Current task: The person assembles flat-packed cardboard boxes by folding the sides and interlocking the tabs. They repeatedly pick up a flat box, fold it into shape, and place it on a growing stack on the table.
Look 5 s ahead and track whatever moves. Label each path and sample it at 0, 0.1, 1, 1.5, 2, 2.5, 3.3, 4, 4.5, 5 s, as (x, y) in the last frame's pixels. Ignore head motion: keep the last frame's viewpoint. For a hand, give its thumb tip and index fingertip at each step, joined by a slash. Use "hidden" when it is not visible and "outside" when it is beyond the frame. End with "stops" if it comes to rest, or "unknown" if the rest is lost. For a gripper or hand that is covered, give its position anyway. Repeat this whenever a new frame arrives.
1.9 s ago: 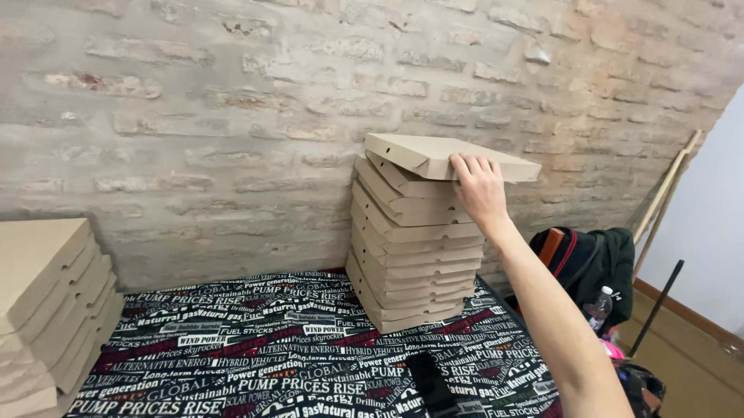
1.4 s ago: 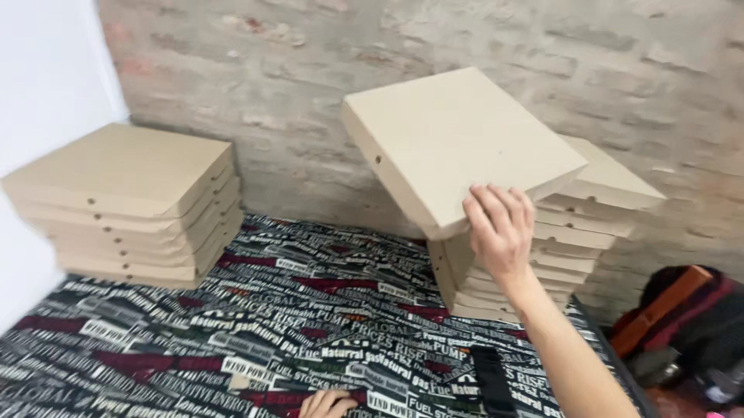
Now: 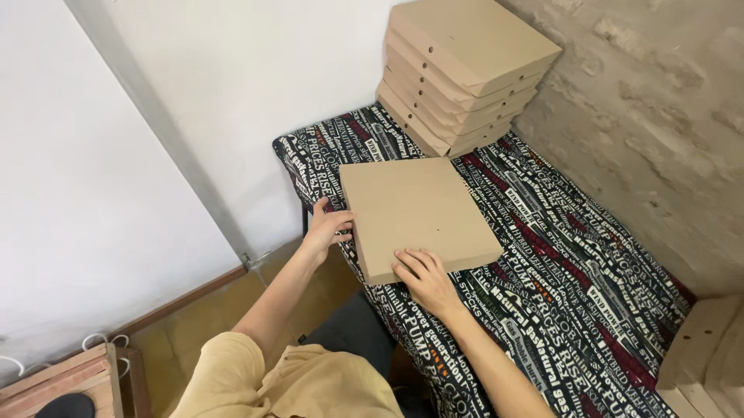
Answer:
cardboard pizza box lid: (418, 216) (422, 219) (418, 228) (458, 208) (547, 194) (495, 239) (483, 220) (487, 218) (500, 216) (498, 166)
cardboard pizza box base tray: hidden hidden (378, 277) (398, 250) (354, 160) (368, 154) stops
left hand: (353, 214)/(325, 203) (357, 219)/(336, 208) (370, 223)/(368, 214) (388, 314)/(382, 296) (339, 222)/(338, 217) (507, 229)/(540, 209) (570, 265)/(578, 253) (571, 213)/(588, 218) (444, 141)/(442, 140) (402, 144)/(391, 128)
right hand: (406, 270)/(391, 263) (411, 275)/(400, 267) (431, 297)/(429, 268) (490, 248)/(500, 246) (606, 258)/(604, 254) (555, 270)/(560, 265) (606, 273)/(612, 270) (584, 270)/(625, 257) (631, 262)/(652, 251) (595, 266)/(619, 246)

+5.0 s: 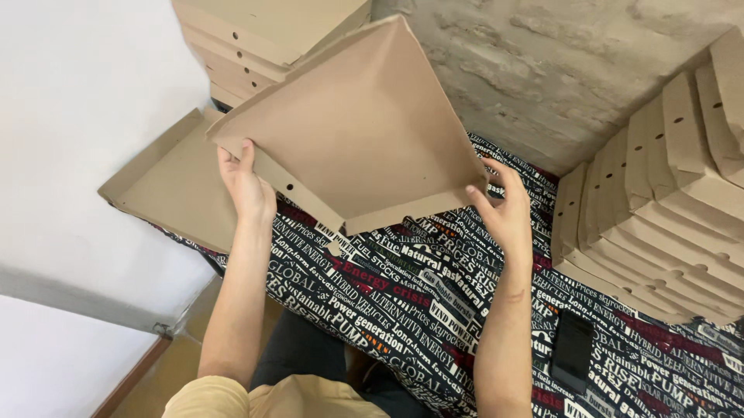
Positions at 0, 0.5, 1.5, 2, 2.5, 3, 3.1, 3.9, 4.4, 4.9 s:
cardboard pizza box lid: (355, 134) (395, 156) (435, 191) (418, 183) (383, 178) (386, 190) (383, 187) (405, 127) (392, 123) (429, 169)
small cardboard scrap: (334, 247) (334, 247) (339, 245) (295, 132) hidden hidden hidden hidden hidden hidden
left hand: (253, 145)/(233, 133) (331, 225)/(328, 218) (335, 257)/(336, 246) (296, 151)/(289, 134) (438, 187)/(450, 174) (450, 180)/(452, 176) (446, 179)/(448, 174) (288, 114)/(261, 110) (284, 152)/(287, 146) (335, 139)/(328, 137)
right hand: (469, 192)/(481, 166) (512, 178)/(510, 158) (552, 189)/(550, 168) (537, 191)/(532, 167) (462, 190)/(470, 171) (477, 182)/(474, 174) (473, 184)/(469, 176) (486, 186)/(506, 164) (508, 177)/(502, 180) (506, 222)/(500, 205)

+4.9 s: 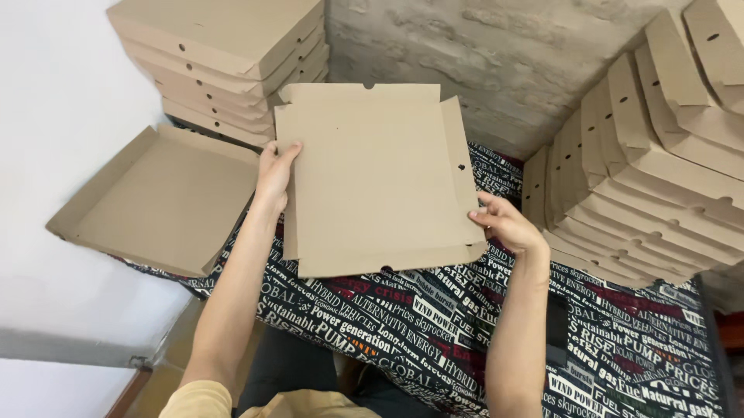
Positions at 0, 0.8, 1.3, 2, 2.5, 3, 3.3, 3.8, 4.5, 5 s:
cardboard pizza box lid: (374, 180) (399, 155) (392, 166) (386, 166) (406, 198) stops
cardboard pizza box base tray: (157, 200) (157, 200) (157, 200) (157, 200) (157, 200) (148, 201) (172, 211) (264, 190) (272, 203) (260, 219)
left hand: (297, 146)/(290, 144) (356, 214)/(353, 199) (356, 220)/(358, 207) (348, 213)/(350, 200) (277, 243)/(268, 219) (220, 234)/(210, 236) (251, 231)/(249, 231) (349, 257)/(348, 253) (350, 169)/(356, 160) (355, 182)/(352, 175)
right hand: (474, 211)/(467, 194) (459, 225)/(467, 206) (466, 232)/(470, 213) (442, 225)/(448, 219) (447, 225)/(446, 207) (374, 281)/(362, 256) (367, 274)/(353, 249) (362, 186)/(387, 135) (372, 175)/(379, 164) (388, 179)/(379, 172)

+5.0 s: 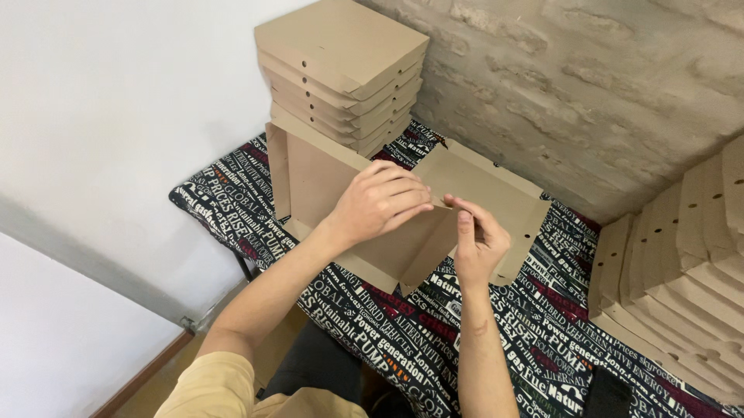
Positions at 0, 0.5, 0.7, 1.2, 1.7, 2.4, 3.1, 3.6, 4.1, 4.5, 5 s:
cardboard pizza box base tray: (355, 211) (364, 200) (380, 192) (441, 213) (479, 209) (475, 215) (476, 217) (473, 214) (469, 214) (470, 214) (476, 213)
left hand: (431, 203)/(430, 196) (388, 156)/(392, 135) (309, 168)/(283, 150) (371, 206)/(369, 194) (430, 188)/(417, 173) (402, 204)/(409, 192) (396, 207)/(405, 195) (395, 202)/(402, 192) (395, 203)/(400, 195) (392, 205)/(397, 195) (336, 70)/(307, 84)
right hand: (462, 208)/(455, 200) (420, 231)/(426, 216) (443, 219)/(451, 220) (520, 222)/(525, 226) (538, 257)/(549, 254) (534, 268)/(540, 259) (525, 276)/(536, 267) (526, 278)/(536, 264) (432, 257)/(445, 243) (428, 254)/(440, 239) (428, 254)/(422, 247)

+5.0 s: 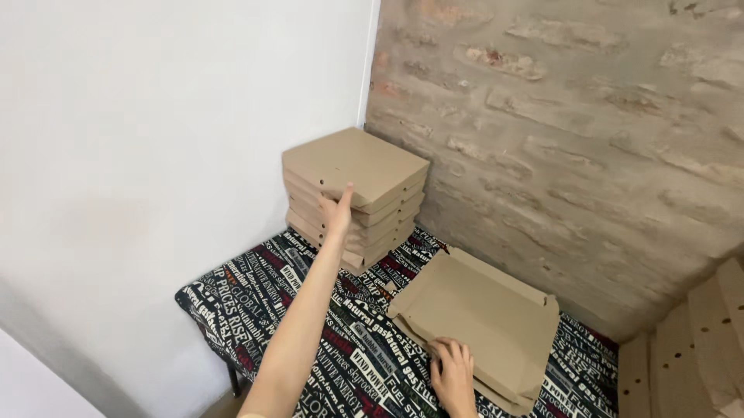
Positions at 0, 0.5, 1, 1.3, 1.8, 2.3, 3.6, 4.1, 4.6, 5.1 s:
cardboard pizza box lid: (355, 165) (353, 169) (347, 172) (339, 197) (247, 309) (239, 305) (414, 343) (413, 340) (414, 333) (438, 331)
cardboard pizza box base tray: hidden hidden hidden hidden hidden (251, 365) (271, 300) stops
left hand: (352, 185)/(326, 194) (351, 189)/(331, 191) (340, 185)/(323, 190) (322, 228)/(300, 221) (247, 329)/(228, 325) (245, 357)/(218, 350) (451, 315)/(461, 320) (483, 342)/(489, 328) (467, 313)/(481, 309) (361, 268)/(352, 253)
right hand: (436, 363)/(429, 354) (431, 354)/(424, 340) (434, 353)/(429, 341) (413, 342)/(419, 321) (288, 368)/(265, 351) (281, 318)/(265, 316) (507, 349)/(519, 328) (502, 340)/(513, 333) (504, 371)/(509, 340) (529, 349)/(532, 328)

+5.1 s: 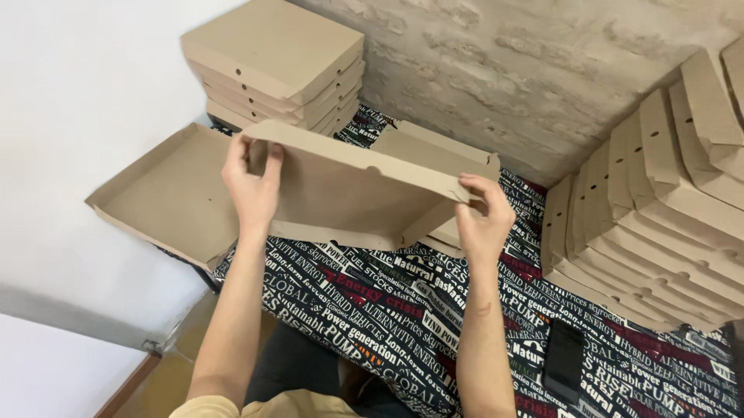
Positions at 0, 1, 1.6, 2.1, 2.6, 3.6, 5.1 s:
cardboard pizza box lid: (358, 192) (317, 191) (383, 189) (350, 203) (335, 202) (369, 167) (354, 206)
left hand: (280, 146)/(265, 130) (400, 202)/(402, 190) (310, 136)/(306, 133) (267, 166)/(245, 160) (410, 191)/(423, 175) (332, 122)/(345, 111) (276, 164)/(276, 161)
right hand: (459, 200)/(461, 180) (420, 200)/(427, 184) (482, 183)/(491, 170) (447, 202)/(443, 173) (445, 193)/(450, 177) (470, 219)/(483, 183) (477, 201)/(453, 200)

